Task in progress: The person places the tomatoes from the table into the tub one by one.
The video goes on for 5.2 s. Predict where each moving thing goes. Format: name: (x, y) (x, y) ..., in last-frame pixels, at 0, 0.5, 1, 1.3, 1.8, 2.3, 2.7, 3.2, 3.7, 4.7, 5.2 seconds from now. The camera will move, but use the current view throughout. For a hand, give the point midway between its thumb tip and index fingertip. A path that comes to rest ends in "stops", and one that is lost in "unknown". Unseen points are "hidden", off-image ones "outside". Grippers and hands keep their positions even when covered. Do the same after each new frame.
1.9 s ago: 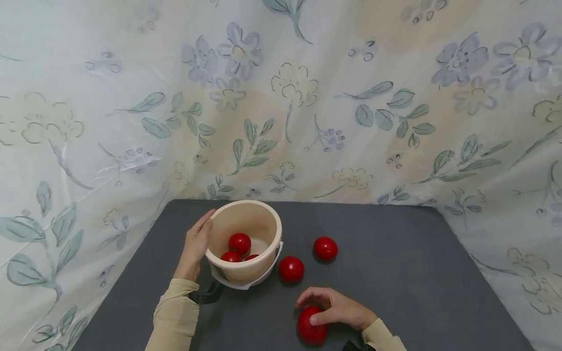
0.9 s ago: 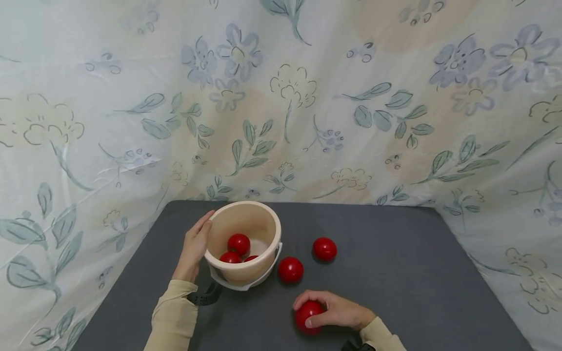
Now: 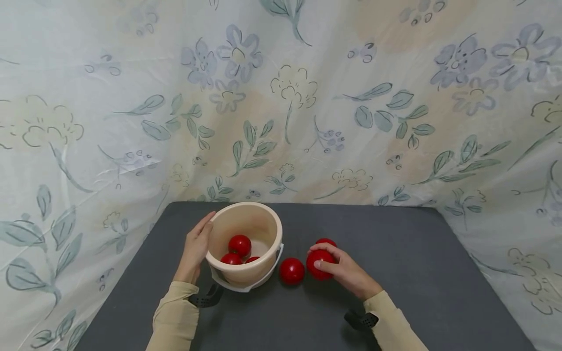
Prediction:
red tomato: (321, 264) (316, 223) (301, 196) (284, 189) (251, 196) (242, 209) (242, 219) (261, 247) stops
right hand: (314, 257) (307, 217) (291, 190) (275, 184) (241, 192) (232, 207) (232, 220) (232, 224) (231, 222) (318, 203) (329, 224)

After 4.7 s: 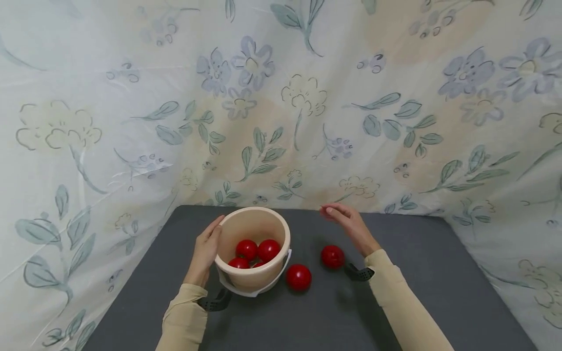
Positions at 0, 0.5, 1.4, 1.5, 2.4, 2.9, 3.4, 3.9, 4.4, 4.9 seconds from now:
red tomato: (332, 257) (332, 257) (333, 256) (333, 256) (336, 242) (331, 213) (314, 186) (283, 187) (260, 203) (248, 216)
right hand: (326, 209) (335, 230) (324, 248) (322, 251) (328, 233) (323, 204) (305, 177) (274, 180) (250, 201) (238, 216)

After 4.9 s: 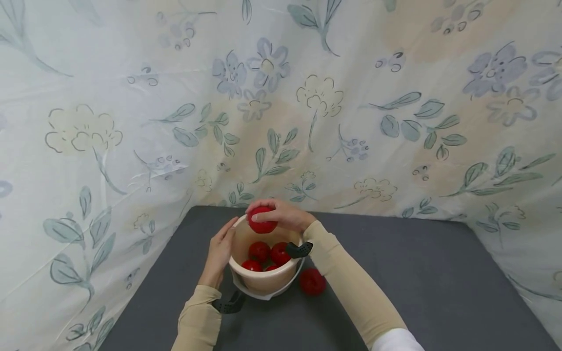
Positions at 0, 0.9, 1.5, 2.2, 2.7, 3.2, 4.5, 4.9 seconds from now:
red tomato: (263, 218) (262, 232) (265, 254) stops
red tomato: (313, 282) (313, 282) (313, 282) (313, 282) (313, 282) (313, 282) (312, 279) (321, 266)
right hand: (252, 218) (250, 233) (250, 228) (257, 219) (301, 211) (321, 241) (302, 279) (312, 261)

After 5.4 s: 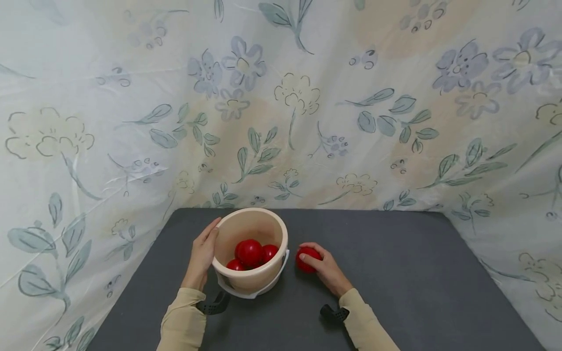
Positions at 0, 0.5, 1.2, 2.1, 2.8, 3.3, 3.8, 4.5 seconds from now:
red tomato: (308, 259) (316, 234) (306, 194) (270, 198) (253, 220) (250, 225) (250, 228) (256, 259)
right hand: (302, 251) (309, 225) (299, 187) (264, 193) (244, 221) (240, 226) (239, 227) (244, 214)

